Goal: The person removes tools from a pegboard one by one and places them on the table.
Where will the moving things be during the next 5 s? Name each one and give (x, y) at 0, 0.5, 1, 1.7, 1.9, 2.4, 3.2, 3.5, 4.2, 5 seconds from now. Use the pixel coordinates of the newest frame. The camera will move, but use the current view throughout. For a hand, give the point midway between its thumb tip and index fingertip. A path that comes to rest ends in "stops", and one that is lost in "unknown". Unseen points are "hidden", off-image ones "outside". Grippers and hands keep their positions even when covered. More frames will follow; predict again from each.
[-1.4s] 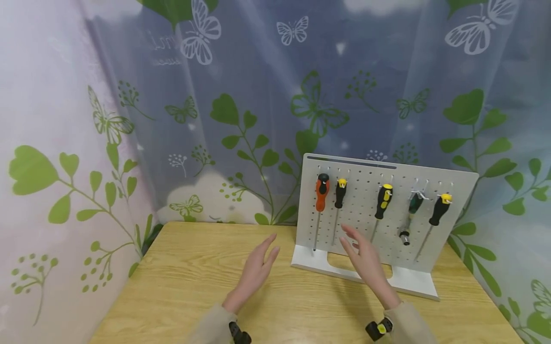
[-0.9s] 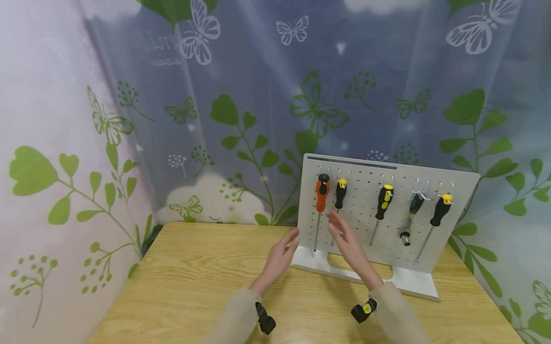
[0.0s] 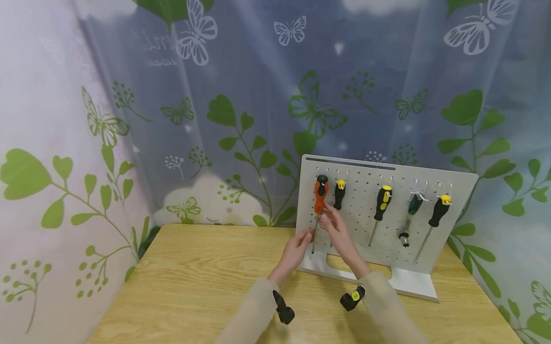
orange-handled screwdriver: (319, 208) (320, 210) (320, 211) (319, 212) (320, 212) (320, 214) (319, 217) (316, 217) (300, 231) (281, 250)
left hand: (311, 229) (315, 237) (316, 240) (314, 240) (315, 240) (315, 242) (314, 246) (311, 249) (297, 263) (276, 282)
right hand: (321, 207) (320, 203) (319, 202) (317, 203) (318, 204) (319, 206) (318, 207) (315, 207) (301, 216) (283, 234)

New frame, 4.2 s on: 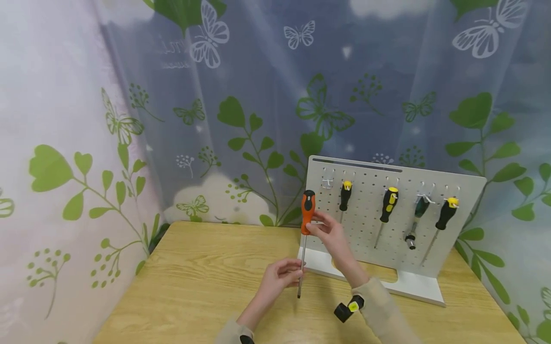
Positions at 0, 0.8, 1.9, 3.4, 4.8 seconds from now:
orange-handled screwdriver: (306, 230) (287, 248) (252, 271) (236, 291) (236, 291)
left hand: (302, 262) (281, 280) (248, 305) (231, 326) (231, 325)
right hand: (307, 215) (289, 234) (258, 255) (242, 275) (242, 274)

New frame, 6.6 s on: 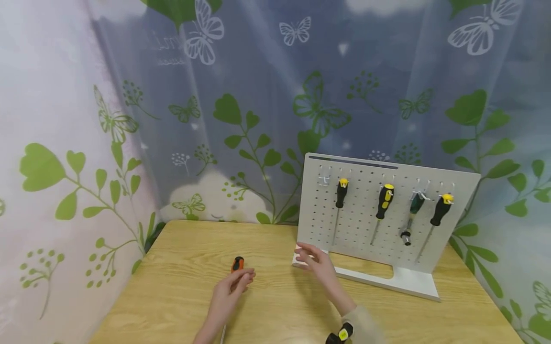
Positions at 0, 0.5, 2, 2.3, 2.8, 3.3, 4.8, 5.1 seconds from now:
slim black screwdriver with yellow cap: (339, 206) (339, 206) (336, 207) (336, 210) (338, 211) (340, 213) (318, 229) (309, 238)
left hand: (253, 267) (278, 251) (320, 224) (325, 230) (331, 236) (335, 240) (313, 258) (306, 267)
right hand: (298, 244) (333, 219) (339, 196) (338, 196) (338, 196) (341, 197) (320, 210) (311, 216)

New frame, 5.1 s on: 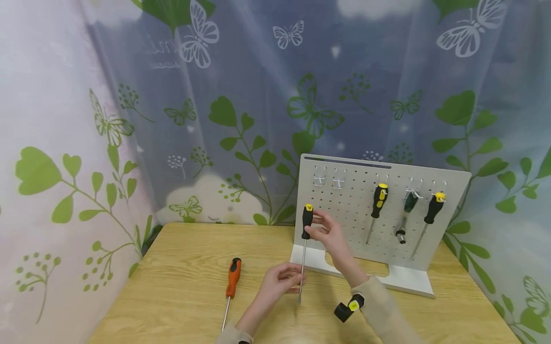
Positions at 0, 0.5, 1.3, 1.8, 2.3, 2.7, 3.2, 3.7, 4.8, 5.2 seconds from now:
slim black screwdriver with yellow cap: (306, 238) (291, 252) (271, 272) (260, 279) stops
left hand: (302, 267) (290, 283) (271, 303) (261, 312) (258, 313) (257, 312) (257, 312) (256, 312) (258, 297) (269, 280)
right hand: (307, 216) (295, 229) (274, 248) (264, 256) (262, 259) (261, 260) (260, 261) (260, 262) (269, 259) (283, 255)

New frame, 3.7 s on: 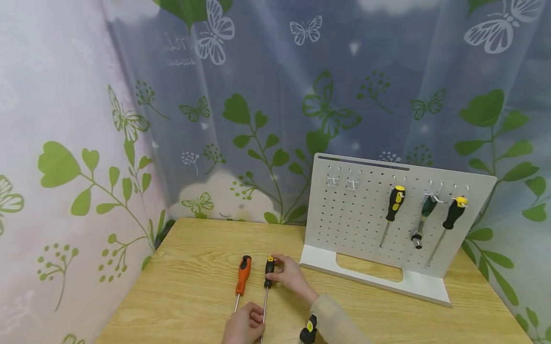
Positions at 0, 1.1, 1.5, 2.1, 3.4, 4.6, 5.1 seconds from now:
left hand: (266, 311) (268, 296) (279, 280) (302, 268) (344, 246) (369, 241) (377, 243)
right hand: (270, 260) (279, 258) (293, 255) (328, 241) (394, 206) stops

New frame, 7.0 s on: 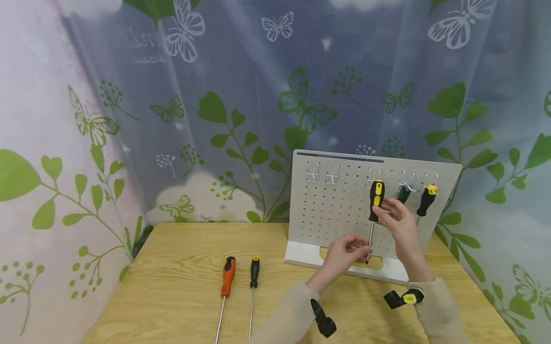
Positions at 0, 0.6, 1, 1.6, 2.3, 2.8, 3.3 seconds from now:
thick black screwdriver with yellow patches: (374, 219) (375, 221) (374, 221) (352, 229) (320, 249) (300, 264) (284, 284)
left hand: (366, 242) (365, 245) (365, 245) (348, 252) (320, 271) (300, 286) (286, 303)
right hand: (372, 201) (373, 203) (372, 203) (352, 208) (320, 227) (300, 242) (284, 258)

